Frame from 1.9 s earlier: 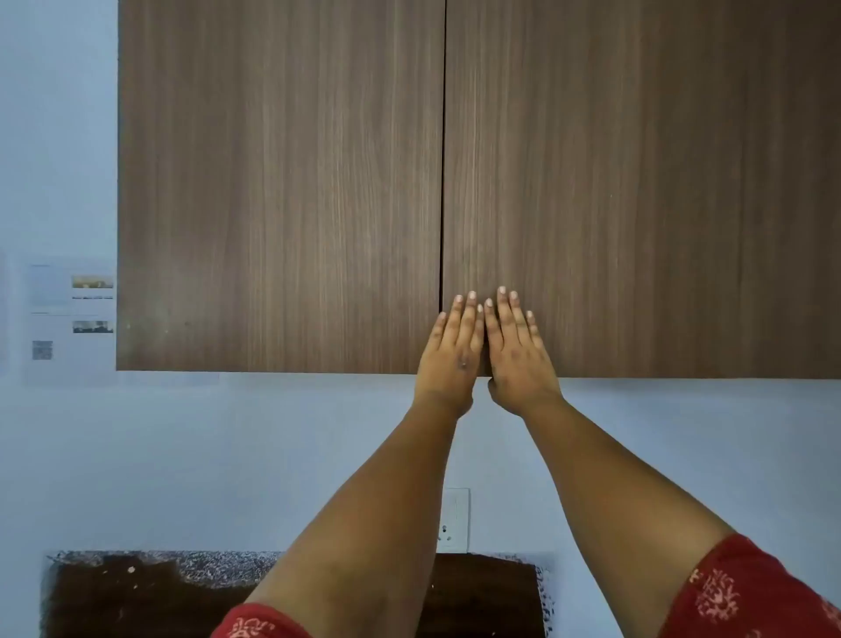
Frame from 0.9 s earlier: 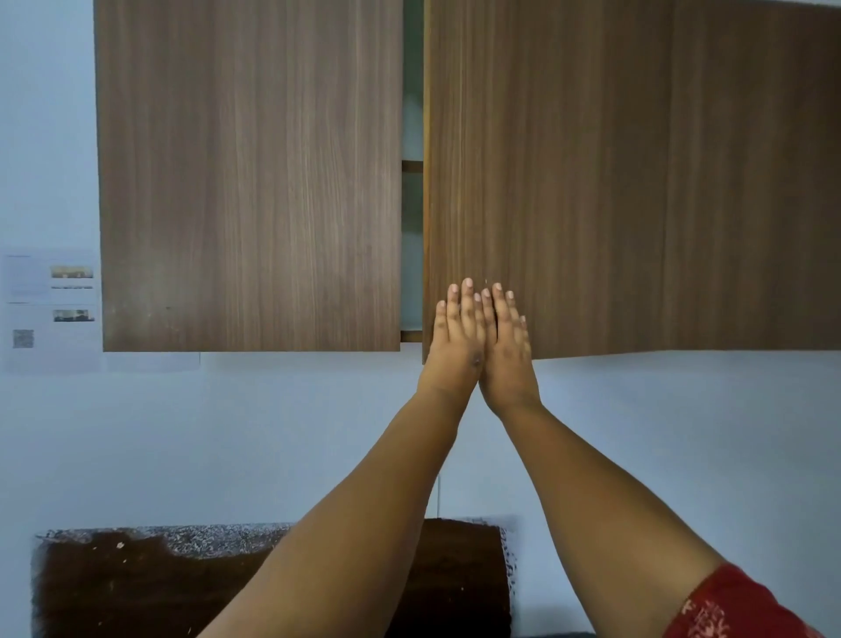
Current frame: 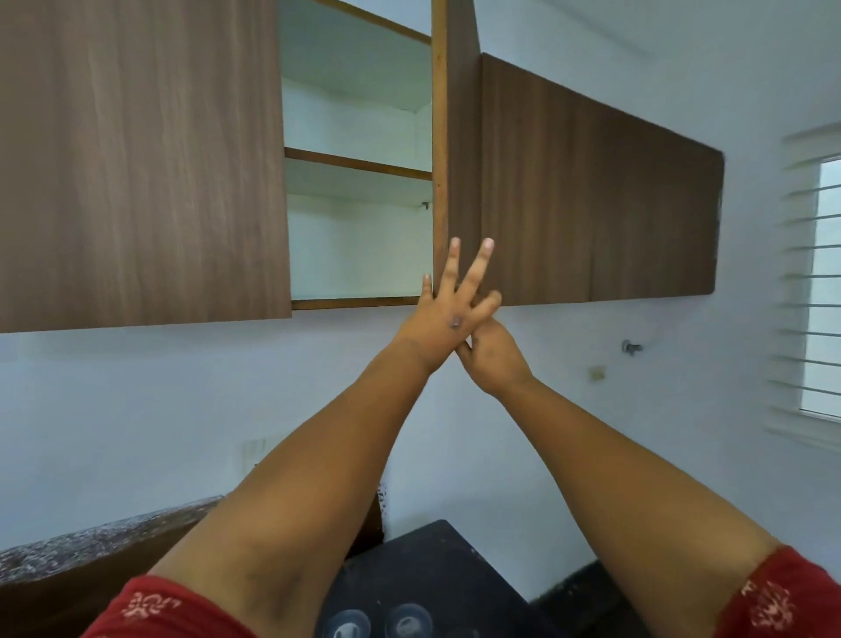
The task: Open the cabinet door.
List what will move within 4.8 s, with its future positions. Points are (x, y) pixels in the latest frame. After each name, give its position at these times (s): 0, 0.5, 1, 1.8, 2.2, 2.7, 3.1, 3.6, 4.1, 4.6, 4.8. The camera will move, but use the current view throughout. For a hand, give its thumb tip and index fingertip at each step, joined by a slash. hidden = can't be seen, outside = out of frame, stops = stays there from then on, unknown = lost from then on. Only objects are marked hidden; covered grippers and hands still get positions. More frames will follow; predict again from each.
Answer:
wooden cabinet door: (459, 151) (537, 167) (573, 154) (588, 158) (499, 194) stops
wooden cabinet door: (138, 151) (138, 151) (138, 151) (138, 151) (138, 151) (138, 151) (138, 151) (132, 165) (124, 140) (105, 114) (49, 71)
left hand: (455, 328)/(490, 292) (631, 285)/(627, 234) (656, 285)/(651, 274) (644, 305)/(631, 268) (541, 285)/(521, 241) (368, 333)/(332, 292) (271, 324)/(237, 283) (230, 305)/(229, 254) (236, 303)/(239, 265) (194, 316)/(187, 256) (191, 327)/(122, 255)
right hand: (451, 325)/(452, 300) (569, 319)/(577, 292) (647, 312)/(668, 271) (653, 305)/(674, 279) (558, 278)/(569, 253) (372, 324)/(383, 302) (287, 309)/(306, 290) (262, 256)/(278, 260) (266, 257)/(282, 260) (234, 252)/(259, 253) (173, 247)/(204, 242)

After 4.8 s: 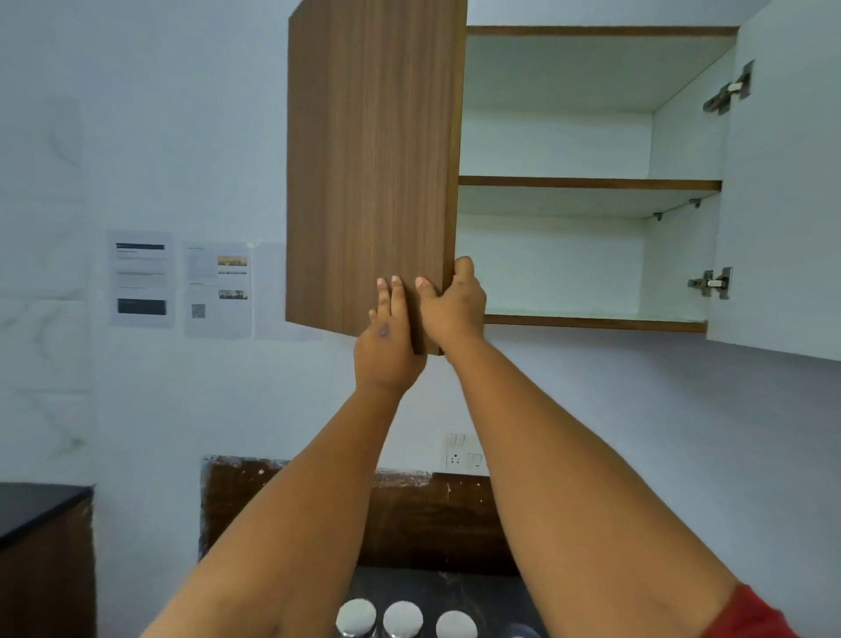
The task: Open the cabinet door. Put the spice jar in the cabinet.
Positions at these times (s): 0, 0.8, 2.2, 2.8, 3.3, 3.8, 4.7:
wooden cabinet door: (372, 164) (279, 137) (273, 296) stops
glass jar of green fennel seeds: hidden hidden outside outside outside (437, 629) (440, 549)
left hand: (428, 334)/(393, 279) (202, 361)/(198, 360) outside outside outside (409, 586)/(417, 593) (413, 535)/(436, 546)
right hand: (423, 274)/(444, 269) (172, 284)/(198, 254) outside outside outside (424, 593)/(445, 591) (463, 517)/(445, 533)

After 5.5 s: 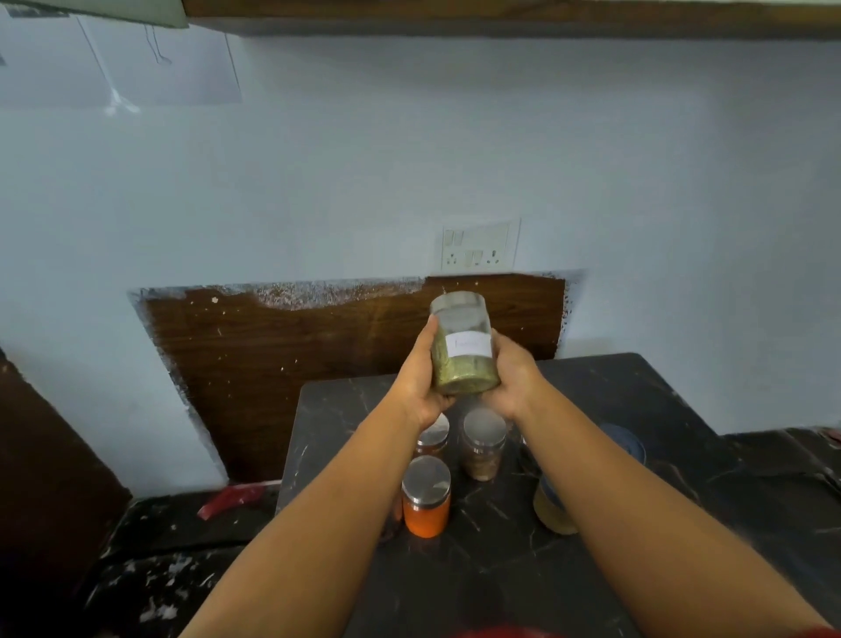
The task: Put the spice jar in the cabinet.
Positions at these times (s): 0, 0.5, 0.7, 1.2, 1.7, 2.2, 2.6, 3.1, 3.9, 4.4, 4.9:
glass jar of green fennel seeds: (463, 343) (451, 323) (447, 317) (406, 219) outside outside outside outside outside outside outside
left hand: (435, 321)/(465, 337) (421, 299)/(458, 316) (418, 291)/(456, 310) (377, 188)/(410, 210) outside (282, 57)/outside (251, 48)/(266, 4) (247, 46)/(263, 4) (253, 43)/outside (250, 41)/outside (310, 141)/(282, 60)
right hand: (485, 333)/(459, 334) (478, 321)/(458, 319) (488, 303)/(456, 315) (373, 261)/(411, 225) (303, 24)/outside outside outside (246, 1)/outside outside outside (342, 145)/(343, 86)

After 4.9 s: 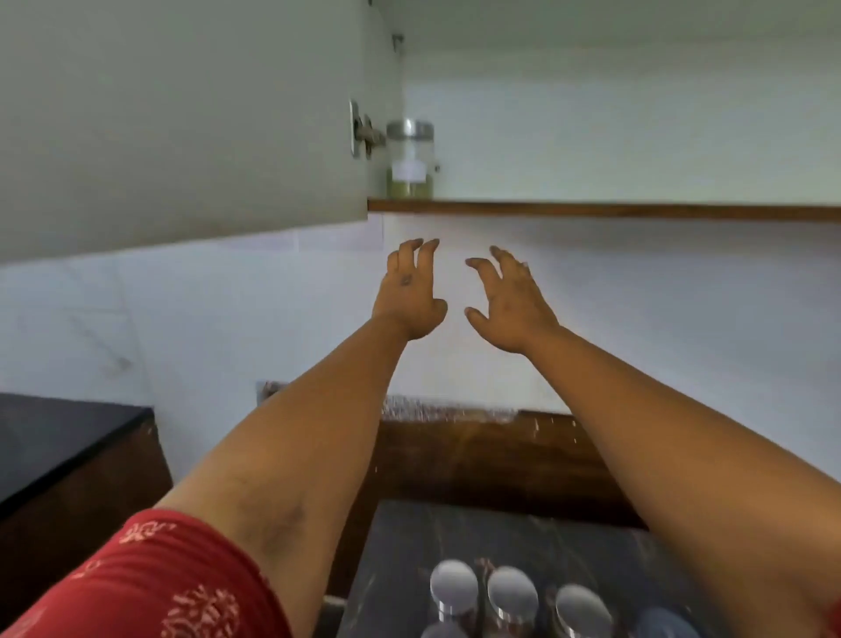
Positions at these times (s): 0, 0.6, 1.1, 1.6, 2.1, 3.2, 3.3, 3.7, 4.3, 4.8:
glass jar of orange chilli powder: outside outside outside (513, 591) (523, 539) (525, 503) (521, 495) (524, 354) (527, 145) (475, 158)
left hand: (440, 299)/(429, 239) (459, 620)/(446, 591) (463, 611)/(457, 619) (522, 586)/(520, 566) (543, 517)/(496, 501) (507, 472)/(511, 485) (504, 465)/(510, 477) (491, 335)/(523, 350) (455, 185)/(441, 192) (457, 190)/(443, 192)
right hand: (466, 303)/(473, 258) (500, 632)/(531, 624) outside/(526, 637) (515, 500)/(523, 537) (547, 499)/(521, 520) (556, 478)/(532, 490) (534, 470)/(522, 480) (487, 384)/(537, 347) (499, 180)/(538, 148) (456, 192)/(484, 175)

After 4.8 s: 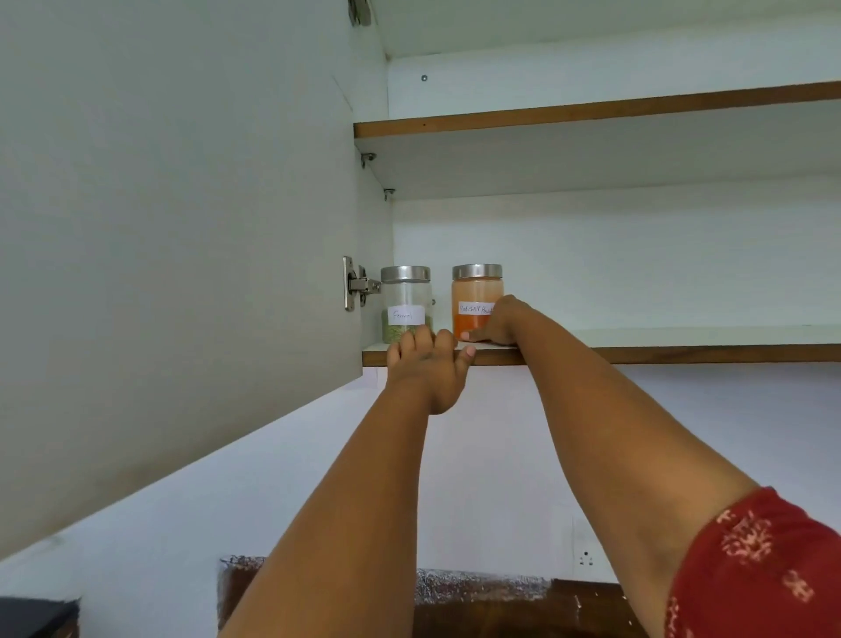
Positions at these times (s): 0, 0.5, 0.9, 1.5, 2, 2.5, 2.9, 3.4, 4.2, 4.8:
left hand: (464, 342)/(446, 341) (465, 343)/(445, 338) (465, 344)/(446, 338) (468, 345)/(444, 342) (541, 497)/(479, 457) outside outside outside outside outside
right hand: (460, 337)/(487, 317) (453, 335)/(484, 314) (452, 337)/(483, 314) (483, 332)/(506, 355) (546, 543)/(568, 493) outside outside outside outside outside

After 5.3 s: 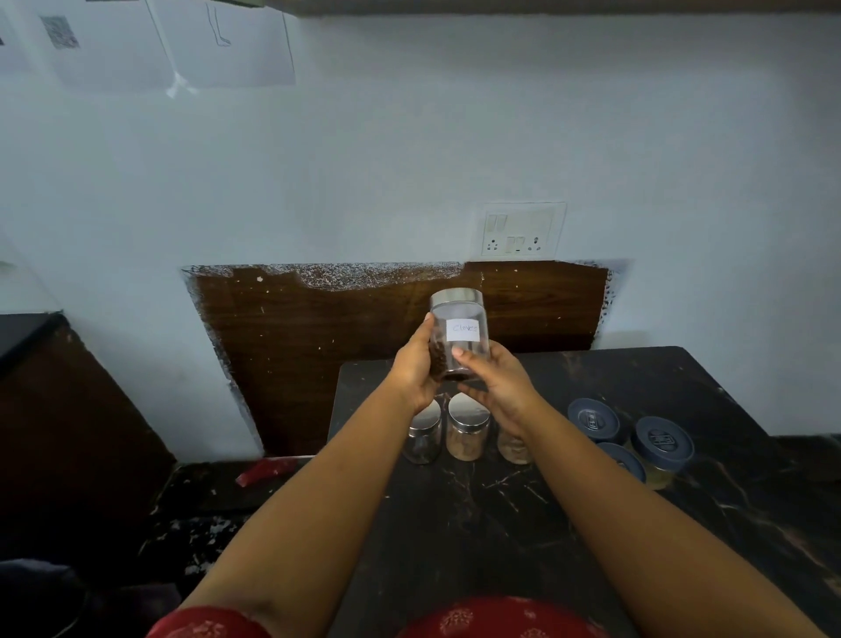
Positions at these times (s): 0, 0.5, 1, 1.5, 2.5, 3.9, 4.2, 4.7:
glass jar of dark cloves: (459, 334) (457, 320) (474, 31) outside outside outside outside hidden
left hand: (431, 317)/(458, 327) (426, 306)/(452, 314) (429, 60)/(432, 36) outside outside (452, 150)/(414, 92) (457, 364)/(424, 318) (435, 447)/(403, 410)
right hand: (454, 352)/(462, 339) (438, 342)/(463, 322) (440, 75)/(509, 31) outside outside (521, 151)/(555, 129) (509, 349)/(535, 329) (448, 432)/(457, 383)

